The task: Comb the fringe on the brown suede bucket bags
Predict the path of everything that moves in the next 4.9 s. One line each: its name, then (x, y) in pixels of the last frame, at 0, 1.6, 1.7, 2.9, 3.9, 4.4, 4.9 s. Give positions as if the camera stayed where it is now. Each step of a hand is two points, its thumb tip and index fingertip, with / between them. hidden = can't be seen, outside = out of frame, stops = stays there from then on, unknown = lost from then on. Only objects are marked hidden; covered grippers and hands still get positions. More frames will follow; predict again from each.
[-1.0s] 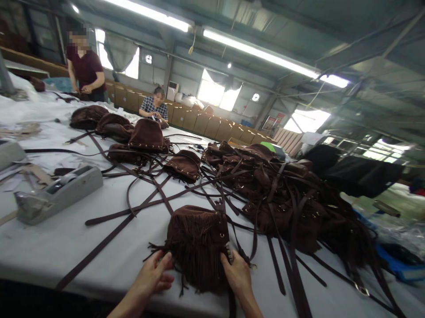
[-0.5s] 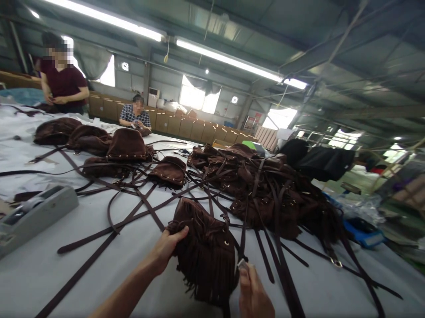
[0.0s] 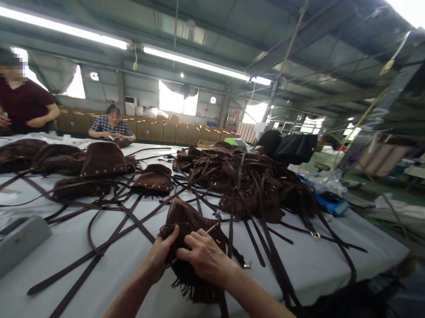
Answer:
brown suede fringed bucket bag: (194, 246) (179, 232) (176, 233) (182, 236) (174, 233) hidden hidden
small pale gray comb: (210, 231) (234, 295) (231, 295) (200, 294) (178, 284) (209, 274) (179, 263)
left hand: (181, 224)/(184, 226) (158, 208)/(159, 206) (159, 207)/(160, 204) (168, 217)/(168, 223) (185, 232)/(188, 249) unknown
right hand: (185, 254)/(179, 255) (192, 303)/(187, 303) (197, 298)/(192, 300) (202, 286)/(191, 295) (182, 283)/(181, 296) (209, 266)/(203, 265) (175, 262)/(166, 263)

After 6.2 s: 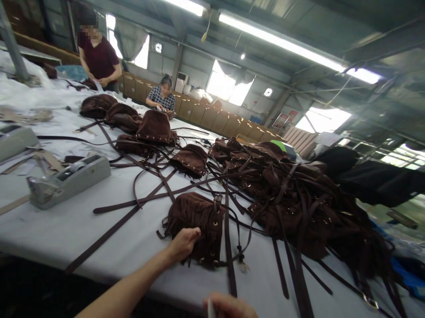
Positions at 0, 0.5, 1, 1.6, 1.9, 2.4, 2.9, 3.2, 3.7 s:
small pale gray comb: (206, 261) (211, 243) (203, 248) (203, 256) (212, 251) (222, 254) (232, 256) (228, 251) (205, 227)
left hand: (202, 236)/(197, 248) (188, 239)/(196, 241) (190, 219)/(196, 213) (190, 215)/(198, 210) (204, 246)/(212, 243) (208, 248)/(210, 253) (205, 245)/(196, 230) (196, 239)/(195, 240) (197, 243)/(196, 246)

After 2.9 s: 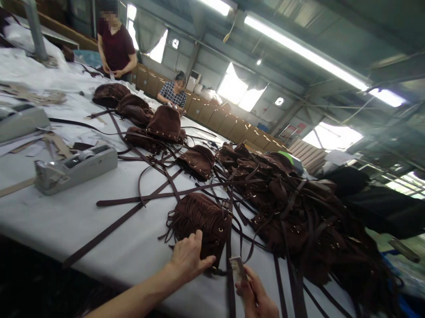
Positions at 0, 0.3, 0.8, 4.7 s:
small pale gray comb: (238, 272) (233, 265) (211, 235) (241, 305)
left hand: (209, 254)/(201, 236) (199, 245)/(198, 245) (201, 251)/(199, 254) outside
right hand: (243, 280)/(240, 266) (240, 271)/(234, 257) (222, 246)/(211, 228) outside/(241, 293)

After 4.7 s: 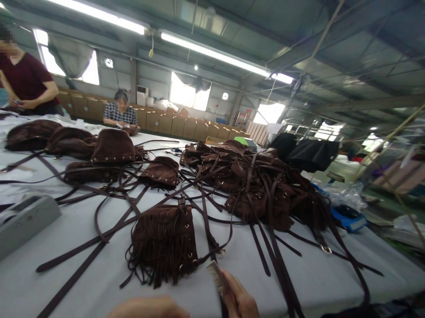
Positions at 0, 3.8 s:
small pale gray comb: (218, 278) (214, 261)
left hand: outside (148, 238)/(149, 239)
right hand: (224, 288)/(217, 269) (219, 267)/(212, 257)

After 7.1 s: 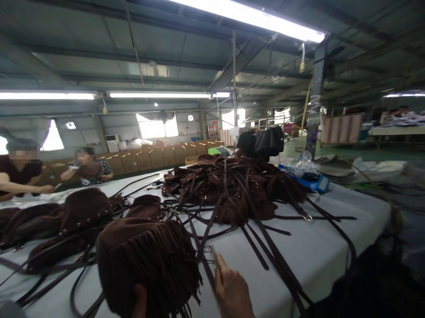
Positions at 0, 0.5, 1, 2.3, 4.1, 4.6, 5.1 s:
brown suede fringed bucket bag: hidden hidden hidden (163, 294) (155, 301) (159, 303) (160, 290)
small pale gray comb: (215, 257) (227, 250) (206, 245) (200, 263) (188, 275) (230, 249) (209, 287)
right hand: (221, 271)/(217, 256) (235, 267)/(229, 249) (214, 258)/(211, 247) (203, 278)/(199, 268) (197, 292)/(191, 277) (232, 261)/(227, 251) (206, 299)/(204, 299)

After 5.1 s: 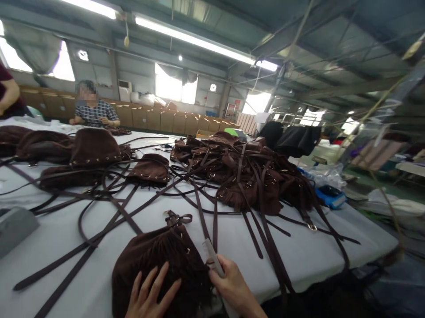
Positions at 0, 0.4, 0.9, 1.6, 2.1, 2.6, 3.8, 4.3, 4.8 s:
brown suede fringed bucket bag: (166, 246) (165, 239) (160, 236) (158, 237) (166, 233) (166, 232) (169, 233) (165, 234) (162, 228)
small pale gray comb: (214, 260) (197, 243) (188, 241) (175, 238) (176, 278) (186, 248) hidden hidden (163, 243)
right hand: (210, 269)/(208, 268) (190, 250)/(192, 259) unknown

